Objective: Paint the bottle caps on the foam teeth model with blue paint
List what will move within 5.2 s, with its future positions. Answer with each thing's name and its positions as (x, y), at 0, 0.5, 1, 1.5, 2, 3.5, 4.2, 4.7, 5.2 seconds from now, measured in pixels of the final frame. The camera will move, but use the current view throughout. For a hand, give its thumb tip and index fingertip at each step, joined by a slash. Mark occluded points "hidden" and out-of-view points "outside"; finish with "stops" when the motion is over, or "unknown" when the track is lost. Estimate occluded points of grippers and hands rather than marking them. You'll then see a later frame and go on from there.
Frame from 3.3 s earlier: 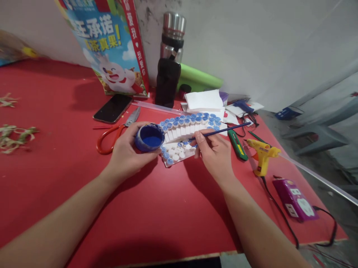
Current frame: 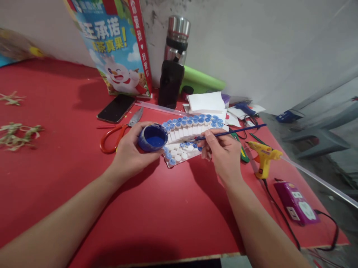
long blue paintbrush: (226, 133) (220, 134) (221, 135) (220, 134) (221, 136) (216, 136) (211, 136) (215, 136) (218, 134)
right hand: (205, 130)/(204, 138) (198, 133)/(198, 143) (198, 134)/(197, 142) (198, 134)/(197, 142) (199, 133)/(198, 142) (193, 136)/(194, 142) (191, 136)/(192, 143) (193, 135)/(194, 143) (196, 134)/(197, 144)

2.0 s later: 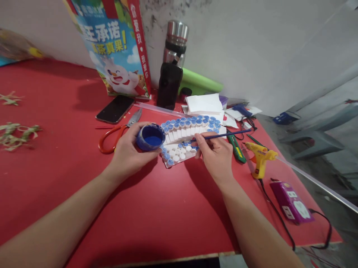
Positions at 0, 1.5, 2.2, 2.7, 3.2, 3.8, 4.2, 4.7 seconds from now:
long blue paintbrush: (218, 136) (213, 137) (209, 136) (212, 136) (215, 134) (219, 134) (215, 135) (218, 135)
right hand: (196, 134)/(195, 142) (191, 136)/(192, 143) (189, 136)/(189, 143) (191, 135)/(192, 143) (194, 134)/(195, 145) (198, 133)/(199, 142) (194, 135)/(195, 145) (198, 132)/(198, 141)

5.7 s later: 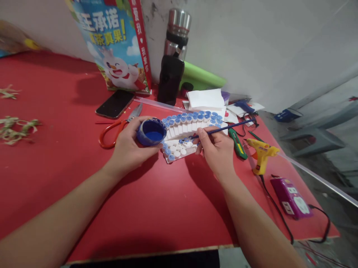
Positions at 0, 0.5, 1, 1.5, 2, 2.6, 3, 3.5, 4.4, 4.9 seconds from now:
long blue paintbrush: (217, 130) (216, 130) (219, 128) (216, 129) (216, 129) (227, 131) (255, 125) (234, 140) (241, 116) (228, 119)
left hand: (162, 143)/(155, 123) (161, 144)/(155, 123) (161, 144)/(154, 122) (163, 143)/(153, 122) (162, 143)/(153, 121) (159, 139)/(149, 118) (162, 140)/(153, 119) (163, 145)/(155, 123) (162, 146)/(156, 124) (163, 143)/(153, 121)
right hand: (198, 129)/(197, 138) (196, 128)/(196, 138) (200, 126)/(199, 136) (197, 127)/(196, 136) (197, 129)/(196, 139) (205, 127)/(204, 136) (235, 116)/(230, 123) (231, 132)/(228, 144) (229, 110)/(227, 121) (202, 119)/(202, 134)

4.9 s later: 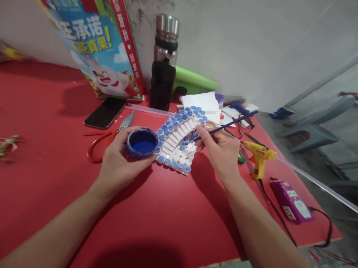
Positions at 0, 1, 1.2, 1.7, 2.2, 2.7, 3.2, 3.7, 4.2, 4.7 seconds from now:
long blue paintbrush: (223, 127) (211, 126) (211, 126) (209, 127) (212, 126) (218, 128) (213, 130) (228, 127) (223, 126) (228, 136)
left hand: (156, 155)/(145, 132) (157, 154)/(145, 132) (156, 155)/(145, 132) (156, 153)/(144, 131) (156, 154)/(145, 131) (156, 154)/(144, 130) (155, 154)/(144, 132) (159, 160)/(150, 138) (159, 157)/(148, 136) (154, 154)/(145, 134)
right hand: (197, 127)/(197, 143) (188, 130)/(191, 145) (188, 129)/(191, 146) (186, 130)/(189, 142) (189, 129)/(191, 140) (194, 130)/(194, 143) (193, 131)/(194, 144) (213, 123)/(210, 131) (212, 122)/(210, 128) (223, 127)/(224, 134)

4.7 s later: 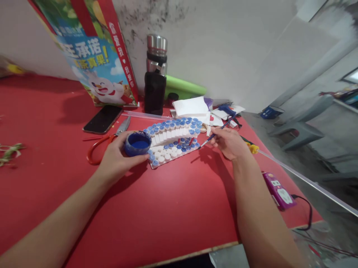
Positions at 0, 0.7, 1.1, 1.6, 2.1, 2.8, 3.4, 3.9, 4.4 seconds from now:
small jar of blue paint: (138, 144) (141, 153) (158, 171) (157, 168) (157, 168) (156, 167) (155, 166) (139, 148) (133, 144)
long blue paintbrush: (215, 135) (231, 127) (226, 130) (216, 140) (200, 141) (201, 140) (206, 135) (224, 129) (210, 133)
left hand: (150, 153)/(141, 136) (155, 162)/(145, 143) (165, 185)/(167, 159) (164, 179)/(166, 156) (162, 178)/(165, 156) (163, 177)/(164, 155) (165, 177)/(163, 155) (155, 156)/(145, 139) (149, 150)/(137, 136)
right hand: (210, 126)/(212, 133) (224, 120)/(216, 128) (216, 123)/(209, 135) (182, 148)/(179, 154) (169, 152)/(169, 160) (171, 151)/(171, 159) (182, 139)/(181, 149) (207, 124)/(205, 132) (191, 131)/(190, 138)

